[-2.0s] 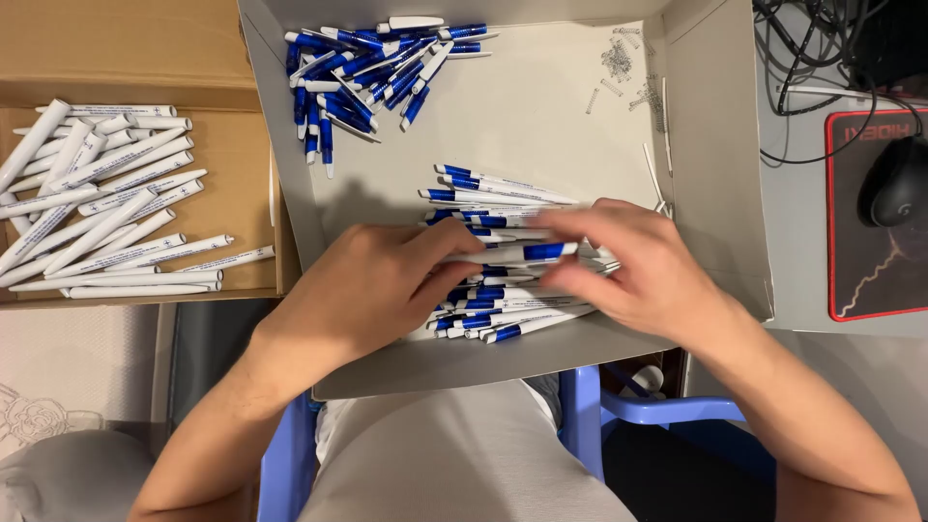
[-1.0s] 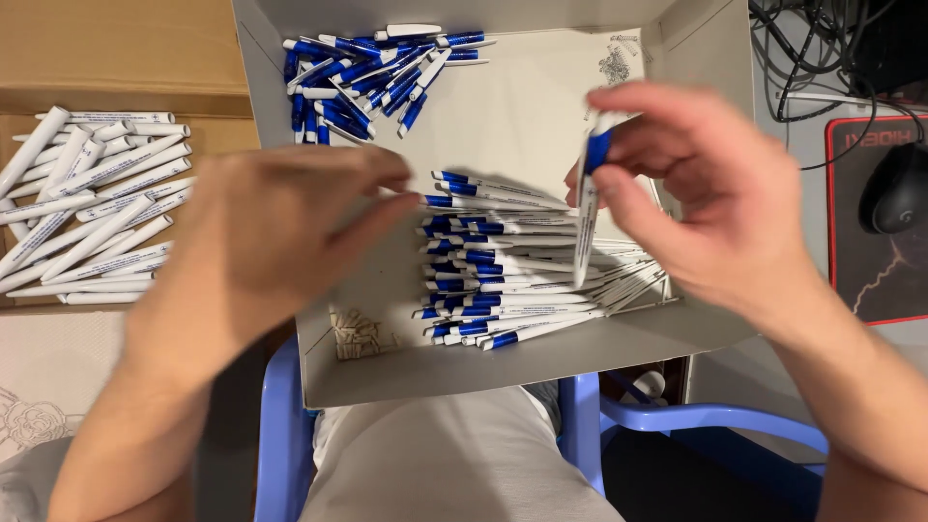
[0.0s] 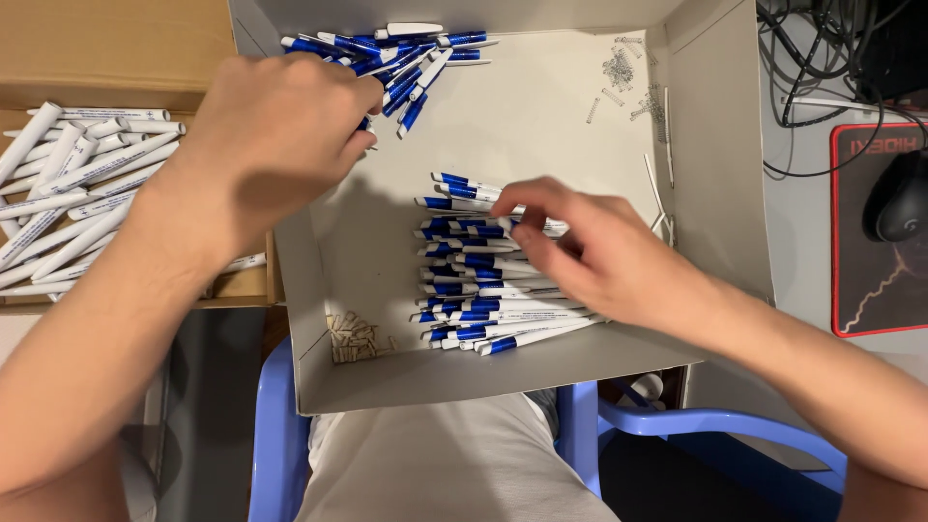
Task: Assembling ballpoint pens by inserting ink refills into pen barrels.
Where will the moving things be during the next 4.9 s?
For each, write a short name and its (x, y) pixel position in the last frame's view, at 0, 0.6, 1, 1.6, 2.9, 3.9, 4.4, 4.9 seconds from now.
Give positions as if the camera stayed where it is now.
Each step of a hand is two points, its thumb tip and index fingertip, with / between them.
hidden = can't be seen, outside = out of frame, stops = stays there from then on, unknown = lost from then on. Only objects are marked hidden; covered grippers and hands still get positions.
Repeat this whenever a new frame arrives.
assembled white and blue pen: (566, 244) (598, 260) (553, 201) (542, 218) (534, 244) (528, 206) (518, 192) (522, 211)
left hand: (358, 131)/(325, 134) (302, 130)/(347, 139) (363, 127)/(355, 129) (482, 226)/(494, 203) (454, 248)/(503, 225) (450, 207)/(470, 195) (467, 248)/(472, 157) (436, 257)/(488, 220)
right hand: (523, 232)/(498, 205) (535, 183)/(523, 198) (540, 167)/(502, 200) (537, 224)/(555, 264) (551, 242)/(560, 287) (551, 209)/(540, 206) (547, 204)/(550, 190) (556, 196)/(558, 191)

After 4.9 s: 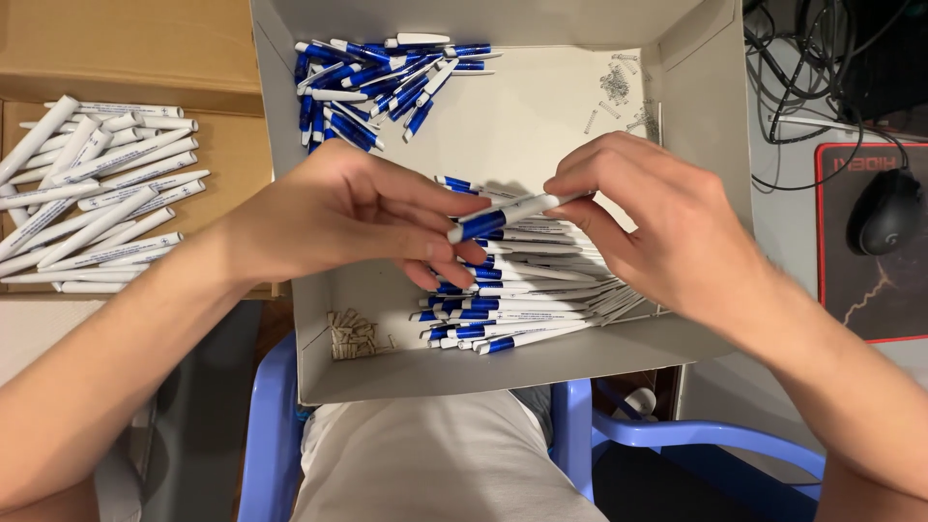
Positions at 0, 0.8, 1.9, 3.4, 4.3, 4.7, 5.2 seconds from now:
assembled white and blue pen: (525, 210) (528, 209) (525, 194) (513, 270) (529, 207) (530, 203) (527, 213)
left hand: (443, 250)/(492, 218) (447, 242)/(481, 208) (464, 225)/(475, 158) (446, 319)/(500, 277) (444, 216)/(468, 206) (435, 216)/(456, 202) (435, 223)/(456, 209)
right hand: (557, 198)/(559, 193) (560, 196)/(575, 204) (565, 190)/(570, 192) (544, 272)/(519, 253) (567, 227)/(546, 190) (580, 240)/(581, 195) (576, 240)/(581, 213)

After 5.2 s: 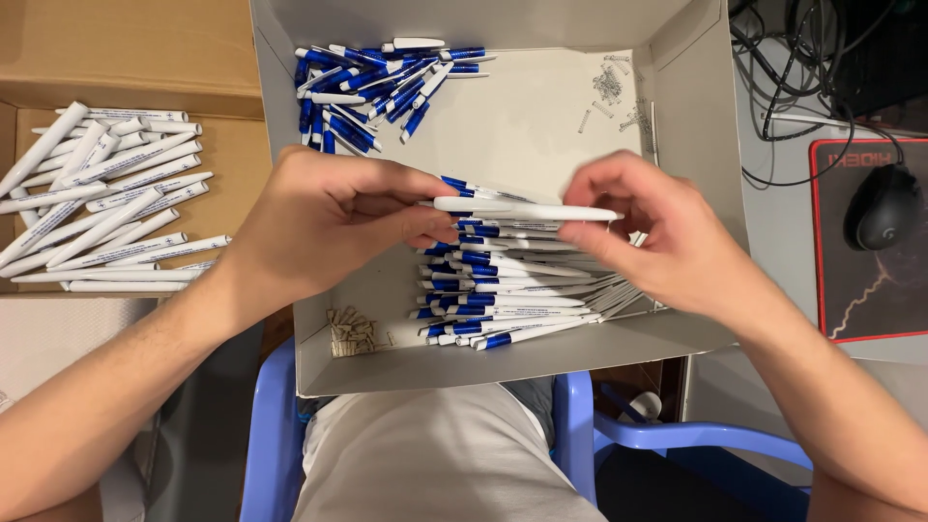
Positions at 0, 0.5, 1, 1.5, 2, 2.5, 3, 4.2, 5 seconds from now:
assembled white and blue pen: (522, 210) (521, 209) (516, 250) (511, 251) (530, 282) (524, 284) (524, 284) hidden hidden
thin white ink refill: (642, 191) (642, 191) (642, 191) (642, 191) (642, 191) (642, 191) (646, 221) (550, 259) (423, 181)
left hand: (427, 216)/(447, 203) (427, 218)/(447, 203) (442, 308)/(456, 265) (422, 300)/(439, 259) (357, 144)/(357, 130) (301, 129)/(326, 138) (377, 136)/(364, 130) (512, 160)/(499, 165) (394, 159)/(397, 166)
right hand: (567, 233)/(572, 206) (567, 234)/(560, 212) (564, 243)/(552, 242) (562, 258)/(552, 245) (559, 301)/(541, 270) (639, 157)/(643, 168) (631, 173)/(653, 161) (555, 121)/(560, 152) (604, 127)/(608, 124)

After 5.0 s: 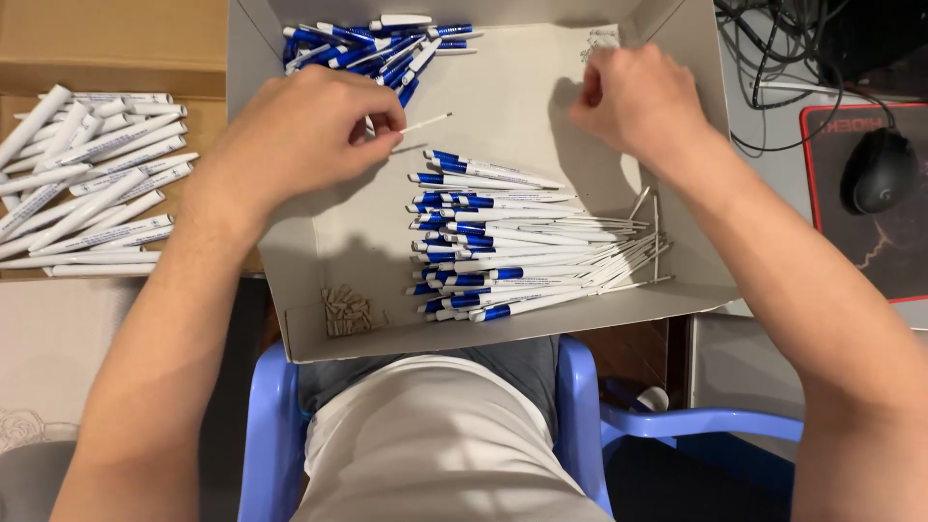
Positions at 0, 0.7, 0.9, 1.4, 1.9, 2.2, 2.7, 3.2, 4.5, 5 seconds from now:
thin white ink refill: (412, 128) (477, 123) (480, 116) (462, 117) (445, 115) (462, 118) (498, 104) (535, 60) (532, 68) (568, 106)
small metal spring: hidden (520, 122) (523, 118) (508, 121) (492, 139) (490, 140) hidden hidden hidden (502, 103)
left hand: (385, 132)/(388, 142) (439, 144)/(434, 161) (443, 139)/(440, 156) (430, 139)/(427, 156) (448, 140)/(446, 152) (467, 145)/(447, 153) (480, 117)/(457, 127) (287, 15)/(279, 11) outside (336, 83)/(341, 63)
right hand: (592, 105)/(596, 103) (528, 121)/(518, 122) (538, 117)/(533, 121) (528, 124)/(524, 121) (504, 144)/(503, 136) (504, 142)/(506, 143) (517, 85)/(516, 124) (554, 50)/(542, 60) (534, 86)/(530, 79) (523, 112)/(515, 110)

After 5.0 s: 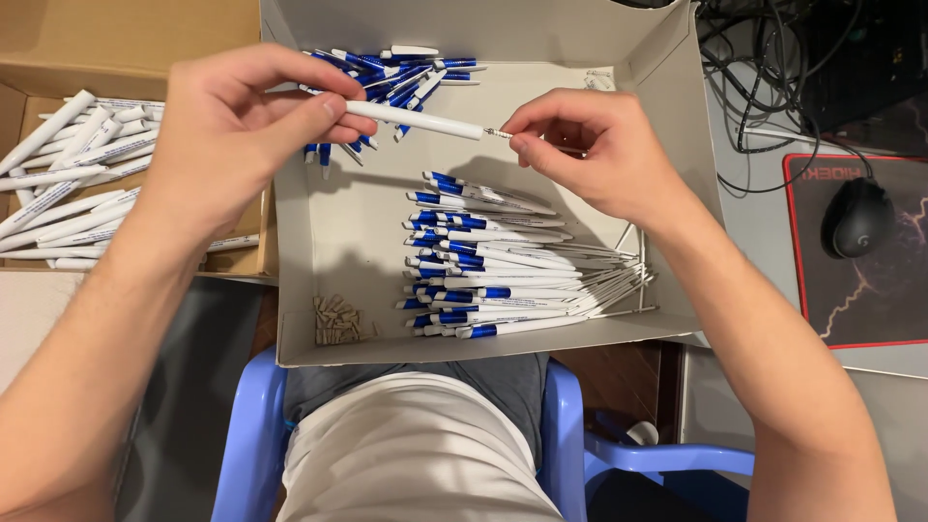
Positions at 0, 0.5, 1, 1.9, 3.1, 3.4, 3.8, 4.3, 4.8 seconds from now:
thin white ink refill: (539, 141) (532, 144) (526, 117) hidden hidden hidden hidden hidden hidden
white printed pen barrel: (406, 117) (435, 146) (451, 149) (382, 48) (413, 44) (428, 73) (414, 46) (413, 80) (423, 89)
blue pen top with white clip: (407, 121) (407, 121) (407, 121) (407, 121) hidden hidden (438, 111) (454, 137) (461, 144)
small beige plastic click piece: hidden hidden hidden hidden (506, 112) (526, 108) (526, 110) (501, 125) (492, 136)
left hand: (343, 105)/(349, 88) (395, 157)/(411, 143) (425, 163)/(443, 157) (390, 92)/(378, 77) (406, 99)/(397, 82) (396, 135)/(398, 92) (416, 124)/(404, 102) (439, 147)/(414, 130) (442, 156)/(405, 138)
right hand: (517, 141)/(509, 139) (533, 149)/(506, 127) (524, 128)/(521, 56) (380, 263)/(356, 262) (515, 122)/(507, 113) (529, 117)/(532, 116) (534, 116)/(529, 119) (504, 130)/(508, 114) (500, 140)/(502, 131)

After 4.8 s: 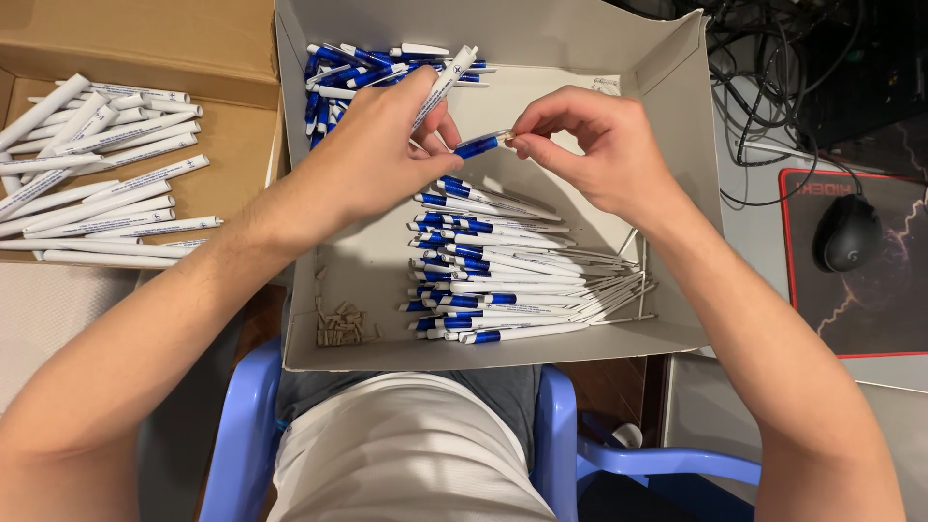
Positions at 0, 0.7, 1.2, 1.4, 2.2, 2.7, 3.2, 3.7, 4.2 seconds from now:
small beige plastic click piece: (508, 139) (506, 137) (508, 134) (510, 131) (524, 122) (530, 125) (529, 119) (540, 116) (536, 120)
left hand: (456, 157)/(421, 138) (459, 159)/(436, 140) (460, 159)/(439, 144) (461, 160)/(435, 144) (458, 157)/(437, 140) (455, 160)/(437, 144) (454, 163)/(441, 144) (455, 163)/(431, 144) (453, 165)/(433, 150)
right hand: (515, 144)/(518, 135) (519, 131)/(513, 129) (519, 132)/(523, 127) (524, 128)/(527, 123) (538, 123)/(530, 114) (535, 131)/(531, 115) (536, 127)/(524, 118) (549, 121)/(545, 118) (540, 117)/(532, 115)

